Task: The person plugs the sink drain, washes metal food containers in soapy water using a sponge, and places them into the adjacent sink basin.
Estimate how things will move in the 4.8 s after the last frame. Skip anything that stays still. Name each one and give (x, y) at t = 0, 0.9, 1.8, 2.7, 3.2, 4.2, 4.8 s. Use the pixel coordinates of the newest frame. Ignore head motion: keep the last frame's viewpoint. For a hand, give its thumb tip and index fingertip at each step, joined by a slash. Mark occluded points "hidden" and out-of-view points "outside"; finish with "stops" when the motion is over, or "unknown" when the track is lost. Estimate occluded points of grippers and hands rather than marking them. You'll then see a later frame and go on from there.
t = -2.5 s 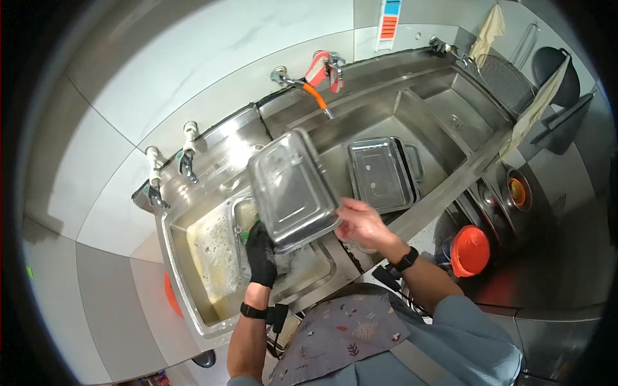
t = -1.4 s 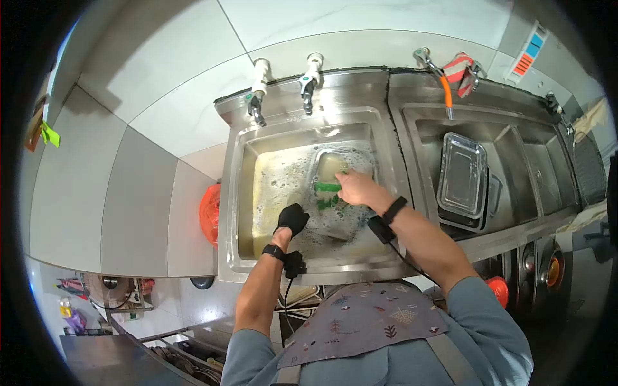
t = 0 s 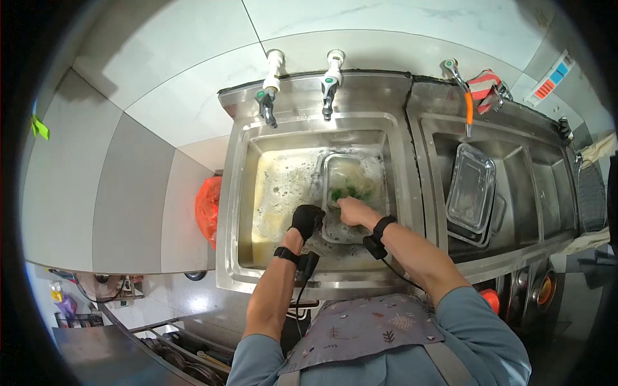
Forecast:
rectangular steel tray: (348, 198) (350, 194) (338, 195) (321, 198) (334, 195) (325, 196) (330, 191)
green scouring sponge: (344, 195) (354, 163) (348, 187) (344, 177) hidden hidden hidden
left hand: (320, 214)/(324, 213) (335, 211)/(326, 199) (318, 206)/(318, 202) (298, 210)/(298, 201) (317, 231)/(317, 223) (335, 187)/(338, 189) (324, 200)/(324, 198)
right hand: (348, 215)/(345, 209) (359, 175)/(360, 164) (341, 205)/(341, 193) (347, 189)/(355, 175) (356, 169)/(338, 176) (343, 195)/(336, 188) (335, 209)/(337, 186)

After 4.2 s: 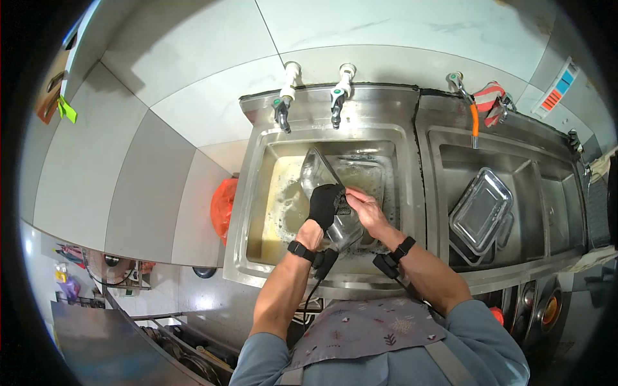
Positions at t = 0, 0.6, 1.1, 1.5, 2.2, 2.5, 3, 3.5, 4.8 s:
rectangular steel tray: (331, 198) (336, 194) (342, 197) (337, 205) (347, 190) (349, 198) (349, 201) (347, 198) (345, 203)
rectangular steel tray: (320, 188) (324, 199) (294, 203) (297, 206) (307, 209) (303, 207) hidden hidden (297, 195)
left hand: (341, 191)/(344, 192) (331, 202)/(330, 201) (290, 197)/(287, 205) (302, 206)/(297, 205) (322, 229)/(320, 227) (312, 228)/(313, 229) unknown
right hand: (348, 198)/(342, 191) (339, 210)/(343, 189) (369, 200)/(373, 194) (365, 207)/(370, 208) (366, 183)/(368, 184) (367, 192)/(369, 192) (367, 197)/(369, 199) (365, 188)/(368, 181) (367, 200)/(371, 196)

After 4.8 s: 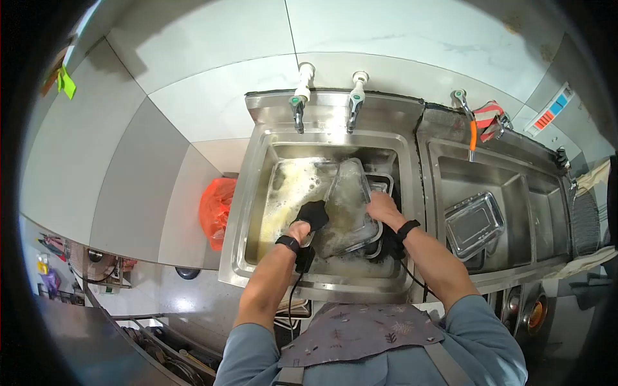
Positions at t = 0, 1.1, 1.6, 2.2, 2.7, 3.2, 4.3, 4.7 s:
rectangular steel tray: (349, 207) (327, 212) (330, 216) (362, 220) (455, 175) (456, 192) (482, 218) (498, 220)
rectangular steel tray: (297, 198) (302, 204) (302, 199) (328, 203) (338, 200) (335, 195) (475, 218) (488, 209)
left hand: (318, 220)/(317, 215) (320, 231)/(322, 227) (320, 251)/(320, 251) (336, 263)/(341, 257) (341, 254)/(345, 253) (339, 248)/(344, 244) (499, 260)/(501, 247) (502, 247)/(508, 237)
right hand: (371, 206)/(374, 202) (346, 235)/(344, 216) (337, 256)/(330, 238) (355, 264)/(351, 248) (479, 217)/(483, 203) (471, 226)/(471, 211) (486, 247)/(486, 239) (499, 234)/(497, 232)

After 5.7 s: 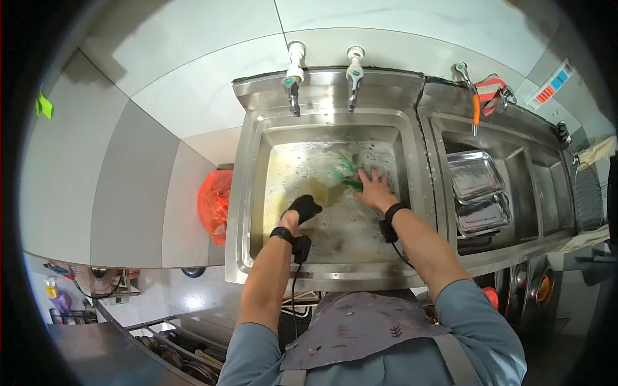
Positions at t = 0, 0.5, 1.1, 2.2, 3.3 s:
green scouring sponge: (351, 178) (345, 189) (339, 161) (355, 181) (340, 217)
left hand: (319, 207)/(318, 205) (327, 207)/(324, 203) (320, 207)/(320, 200) (313, 208)/(313, 190) (311, 191)/(316, 186)
right hand: (360, 194)/(361, 170) (344, 211)/(342, 201) (343, 176)/(340, 167) (355, 187)/(356, 180) (337, 215)/(336, 210)

